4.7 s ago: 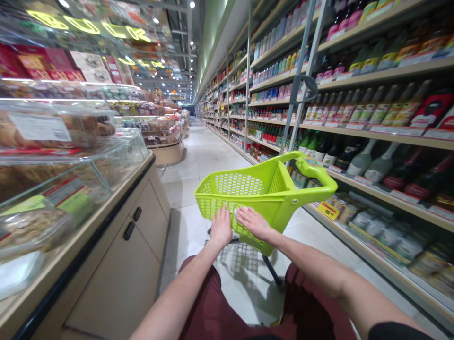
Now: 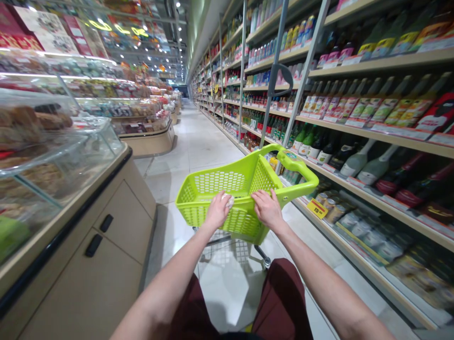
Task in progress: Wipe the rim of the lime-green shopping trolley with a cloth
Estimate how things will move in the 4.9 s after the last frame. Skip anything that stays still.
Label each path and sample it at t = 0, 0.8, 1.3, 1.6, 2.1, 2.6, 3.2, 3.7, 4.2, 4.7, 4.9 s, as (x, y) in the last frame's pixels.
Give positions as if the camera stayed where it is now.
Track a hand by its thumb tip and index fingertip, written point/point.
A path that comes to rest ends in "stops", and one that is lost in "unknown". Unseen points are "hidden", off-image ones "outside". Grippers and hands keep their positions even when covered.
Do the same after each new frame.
lime-green shopping trolley: (240, 195) (242, 197) (243, 197) (246, 197) (245, 195) (245, 194) (246, 192) (250, 193) (253, 194) (247, 193) (245, 191)
crumpled white cloth: (229, 201) (201, 203) (212, 202) (200, 204) (198, 208) (212, 205) (203, 212) (222, 220) (233, 219) (228, 213) (248, 218)
left hand: (226, 207)/(231, 197) (200, 208)/(199, 198) (211, 205)/(211, 198) (203, 205)/(201, 198) (197, 212)/(199, 202) (207, 210)/(212, 201) (201, 216)/(205, 208) (218, 227)/(226, 218) (230, 225)/(238, 218) (226, 219)/(233, 210) (238, 224)/(247, 214)
right hand: (257, 205)/(251, 196) (251, 210)/(244, 200) (254, 210)/(247, 201) (256, 209)/(250, 200) (259, 207)/(253, 197) (260, 208)/(253, 196) (260, 200)/(259, 188) (259, 208)/(259, 200) (262, 209)/(264, 198) (258, 216)/(257, 207) (258, 215)/(256, 205)

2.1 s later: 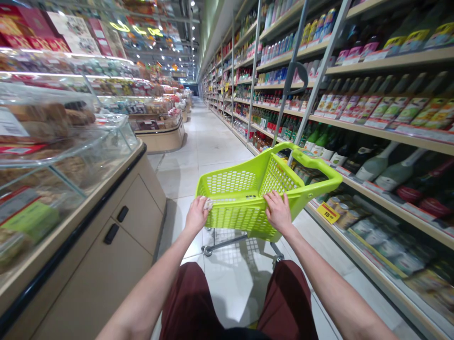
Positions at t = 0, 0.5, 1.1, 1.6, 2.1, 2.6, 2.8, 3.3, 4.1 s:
crumpled white cloth: (208, 204) (221, 202) (212, 208) (231, 217) (243, 217) (238, 211) (257, 217) (259, 215) (247, 208)
left hand: (207, 208)/(209, 199) (217, 207)/(222, 198) (211, 212)/(215, 205) (227, 224)/(236, 216) (239, 223)/(247, 217) (235, 216)/(242, 208) (247, 222)/(256, 213) (250, 220)/(258, 211) (244, 206)/(250, 204)
right hand: (269, 207)/(263, 196) (270, 208)/(263, 196) (270, 200)/(269, 188) (269, 208)/(269, 200) (272, 209)/(274, 199) (267, 216)/(266, 207) (267, 215)/(266, 205) (266, 212)/(266, 203) (249, 213)/(247, 201)

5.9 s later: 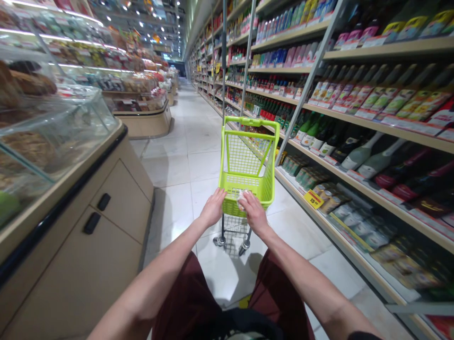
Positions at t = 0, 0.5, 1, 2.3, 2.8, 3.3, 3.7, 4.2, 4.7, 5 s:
lime-green shopping trolley: (247, 174) (247, 180) (247, 180) (247, 180) (247, 180) (247, 180) (248, 182) (257, 186) stops
crumpled white cloth: (241, 198) (231, 224) (231, 222) (230, 247) (228, 208) (240, 207) (247, 213) (254, 220) (254, 214) (254, 217)
left hand: (217, 208)/(226, 193) (210, 229)/(216, 209) (232, 227)/(234, 227) (236, 243)/(232, 240) (225, 230)/(223, 224) (226, 233)/(226, 225) (236, 234)/(236, 220) (256, 231)/(255, 227) (252, 235)/(256, 225) (239, 233)/(240, 217)
right hand: (246, 208)/(238, 202) (235, 230)/(227, 227) (235, 233)/(230, 220) (234, 250)/(227, 236) (230, 221)/(224, 218) (242, 223)/(237, 217) (248, 228)/(244, 222) (264, 230)/(255, 219) (257, 225)/(250, 217) (256, 227)/(250, 225)

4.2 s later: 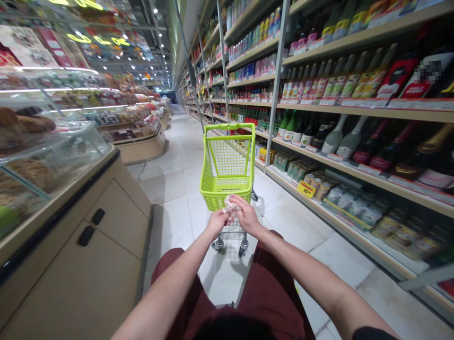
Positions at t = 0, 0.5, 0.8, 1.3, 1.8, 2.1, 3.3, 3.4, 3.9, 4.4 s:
crumpled white cloth: (230, 204) (232, 200) (237, 207) (229, 198) (219, 200) (208, 198) (214, 191) (227, 190) (210, 193) (233, 190)
left hand: (233, 215)/(234, 212) (232, 220)/(236, 211) (221, 221)/(223, 207) (218, 221)/(220, 208) (207, 221)/(209, 208) (201, 221)/(204, 206) (199, 199)/(205, 189) (201, 198)/(207, 189) (209, 198)/(209, 199) (211, 201)/(208, 205)
right hand: (238, 211)/(228, 201) (235, 210)/(229, 204) (239, 215)/(234, 214) (231, 210)/(226, 209) (220, 211)/(215, 210) (210, 212)/(204, 210) (217, 199)/(211, 195) (232, 197)/(225, 194) (218, 196)/(209, 193) (238, 200)/(230, 193)

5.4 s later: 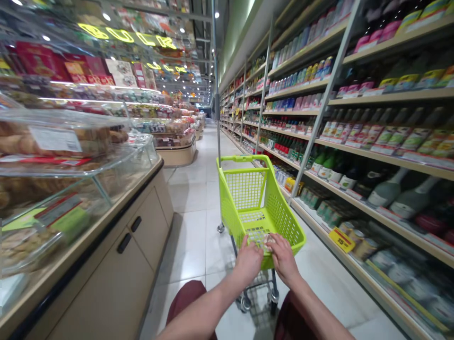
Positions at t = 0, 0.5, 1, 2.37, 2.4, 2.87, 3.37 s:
lime-green shopping trolley: (257, 212) (261, 211) (256, 211) (249, 210) stops
crumpled white cloth: (269, 242) (287, 242) (307, 236) (256, 209) (251, 207) (265, 209) (262, 210)
left hand: (262, 256)/(262, 256) (274, 243)/(268, 236) (256, 223)/(256, 213) (223, 218)/(227, 203) (223, 218)/(227, 203) (224, 219)/(230, 205) (233, 220)/(240, 208)
right hand: (276, 254)/(265, 245) (293, 251)/(283, 240) (314, 252)/(305, 239) (258, 218)/(252, 208) (254, 216)/(249, 207) (266, 219)/(259, 210) (265, 218)/(259, 211)

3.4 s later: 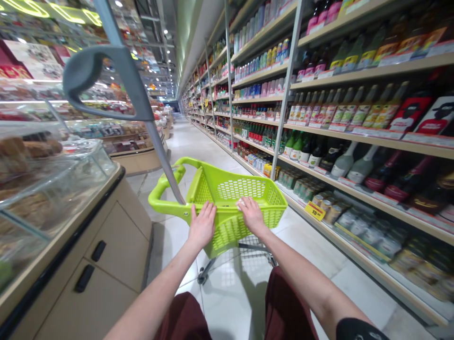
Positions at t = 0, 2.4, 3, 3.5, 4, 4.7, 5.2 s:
lime-green shopping trolley: (223, 208) (236, 213) (237, 212) (236, 211) (234, 214) (232, 212) (231, 211)
crumpled white cloth: (241, 203) (236, 220) (238, 215) (254, 206) (210, 214) (225, 213) (237, 210)
left hand: (212, 222)/(217, 207) (210, 230)/(212, 215) (211, 229)/(213, 214) (221, 220)/(219, 202) (213, 211)/(211, 203) (223, 212)/(227, 207) (232, 217)/(236, 199)
right hand: (245, 211)/(239, 205) (235, 224)/(233, 215) (241, 217)/(239, 206) (258, 210)/(257, 203) (218, 225)/(217, 204) (244, 221)/(238, 211) (237, 215)/(235, 199)

